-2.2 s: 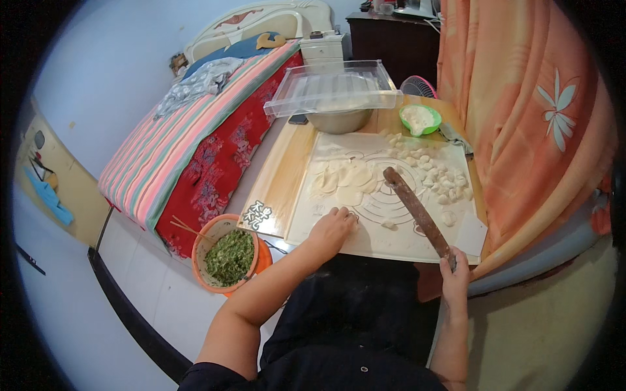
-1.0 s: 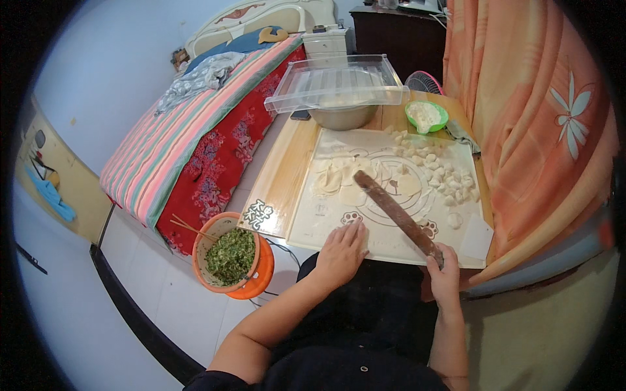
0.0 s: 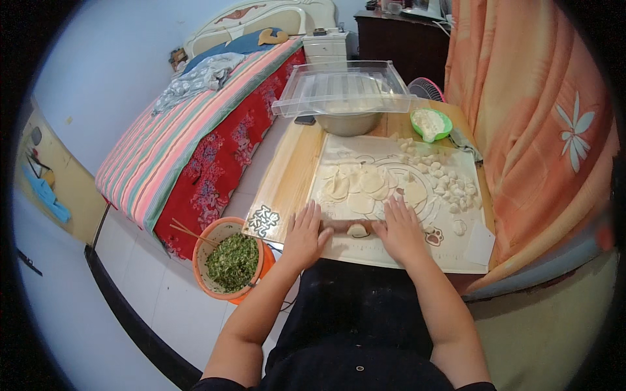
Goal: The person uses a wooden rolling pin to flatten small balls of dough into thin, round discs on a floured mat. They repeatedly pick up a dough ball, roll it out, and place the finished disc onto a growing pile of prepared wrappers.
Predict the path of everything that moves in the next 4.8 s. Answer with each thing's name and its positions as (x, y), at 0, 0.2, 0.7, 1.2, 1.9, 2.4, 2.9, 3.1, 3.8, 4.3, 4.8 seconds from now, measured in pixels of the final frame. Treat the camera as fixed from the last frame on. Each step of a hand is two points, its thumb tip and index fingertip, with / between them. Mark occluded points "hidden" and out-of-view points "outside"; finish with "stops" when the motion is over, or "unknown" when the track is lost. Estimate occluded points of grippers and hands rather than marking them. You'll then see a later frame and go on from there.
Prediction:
wooden rolling pin: (352, 227) (358, 244) (359, 258) (365, 269) (362, 246) (357, 240) (353, 252) (361, 261) (438, 243) (434, 237) (398, 230)
piece of dough: (358, 231) (358, 231) (360, 229) (387, 238) (367, 235) (367, 235) (368, 235) (366, 239) hidden hidden hidden
left hand: (330, 231)/(316, 204) (332, 254)/(327, 229) (361, 231)/(358, 224) (371, 239)/(375, 237) (339, 252)/(332, 224) (330, 243)/(323, 217) (357, 233)/(357, 219) (359, 235)/(355, 227) (415, 201)/(424, 189) (379, 249)/(388, 237) (354, 241)/(357, 224)
right hand: (378, 225)/(389, 202) (389, 262)/(389, 242) (395, 265)/(390, 252) (409, 281)/(408, 266) (385, 259)/(397, 231) (379, 246)/(394, 218) (386, 260)/(383, 246) (400, 266)/(395, 253) (458, 278)/(472, 265) (450, 276)/(464, 264) (426, 263)/(437, 247)

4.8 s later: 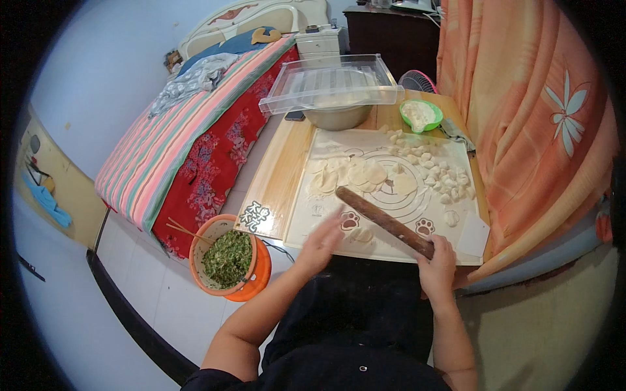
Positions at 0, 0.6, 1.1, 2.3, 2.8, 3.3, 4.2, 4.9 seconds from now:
wooden rolling pin: (386, 222) (348, 236) (353, 240) (355, 246) (358, 236) (356, 236) (371, 266) (358, 226)
piece of dough: (361, 235) (361, 235) (361, 235) (361, 235) (366, 227) (372, 232) (348, 221) (360, 236)
left hand: (340, 234)/(344, 217) (325, 256)/(311, 225) (339, 247)/(337, 226) (335, 233)/(341, 215) (339, 240)/(335, 213) (368, 241)/(373, 228) (350, 220)/(353, 211) (336, 212)/(329, 193)
right hand: (417, 254)/(427, 238) (369, 247)/(383, 215) (388, 253)/(387, 233) (395, 256)/(393, 238) (388, 239)/(391, 215) (389, 246)/(392, 230) (419, 276)/(423, 259) (385, 219)/(400, 200)

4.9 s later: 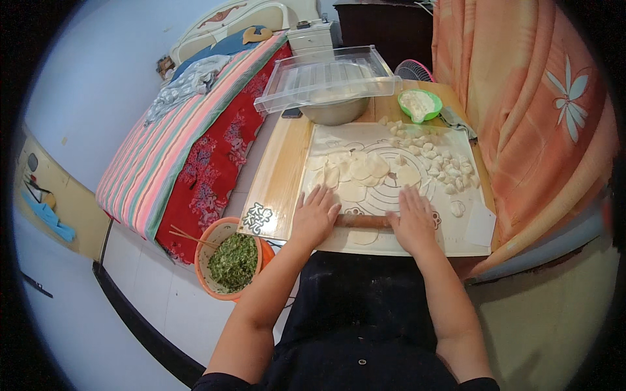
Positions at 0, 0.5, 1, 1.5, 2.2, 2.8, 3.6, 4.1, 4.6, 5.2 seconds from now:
wooden rolling pin: (362, 222) (366, 224) (390, 207) (451, 199) (411, 207) (358, 214) (355, 228) (356, 235) (387, 231) (395, 218)
piece of dough: (363, 236) (363, 236) (386, 234) (400, 216) (419, 193) stops
piece of dough: hidden hidden hidden hidden hidden hidden (362, 223) (368, 224) (385, 224) (405, 225)
left hand: (339, 209)/(330, 191) (345, 235)/(335, 204) (377, 267)/(381, 235) (401, 169)/(399, 158) (369, 248)/(363, 219) (340, 225)/(334, 199) (338, 238)/(335, 213) (369, 216)/(366, 213) (372, 223)/(377, 209) (388, 209)/(383, 181)
right hand: (389, 213)/(403, 193) (394, 234)/(402, 220) (420, 231)/(431, 216) (463, 243)/(480, 233) (432, 249)/(447, 239) (387, 233)/(395, 217) (387, 245)/(389, 223) (395, 247)/(393, 230) (420, 242)/(420, 223) (421, 218)/(440, 192)

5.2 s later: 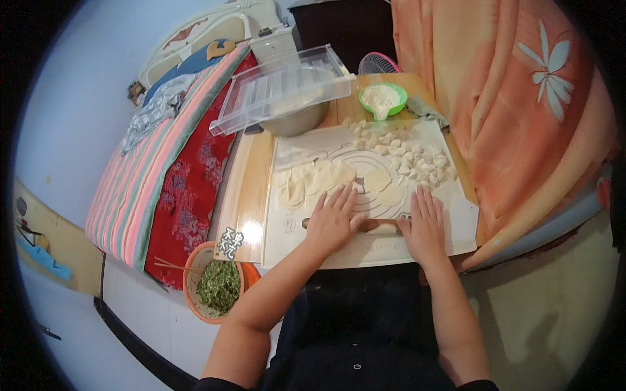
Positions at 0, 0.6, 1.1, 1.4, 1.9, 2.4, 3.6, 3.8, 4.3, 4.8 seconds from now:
wooden rolling pin: (370, 225) (358, 244) (376, 233) (364, 231) (379, 239) (365, 229) (442, 205) (451, 200) (448, 206) (404, 210)
piece of dough: (381, 230) (376, 246) (361, 197) (348, 169) (348, 169) (348, 169) hidden hidden hidden hidden
left hand: (361, 217)/(352, 187) (365, 258)/(381, 233) (355, 180)/(361, 189) (364, 153)/(359, 139) (376, 119)/(377, 115) (325, 163)/(325, 169) (372, 158)/(371, 143) (381, 160)/(381, 148) (378, 171)/(377, 165) (356, 243)/(362, 230)
right hand: (398, 221)/(415, 191) (395, 258)/(395, 240) (414, 241)/(408, 226) (406, 241)/(404, 225) (403, 249)/(400, 230) (406, 241)/(405, 223) (460, 251)/(470, 235) (466, 250)/(475, 235) (464, 256)/(473, 239) (436, 253)/(444, 236)

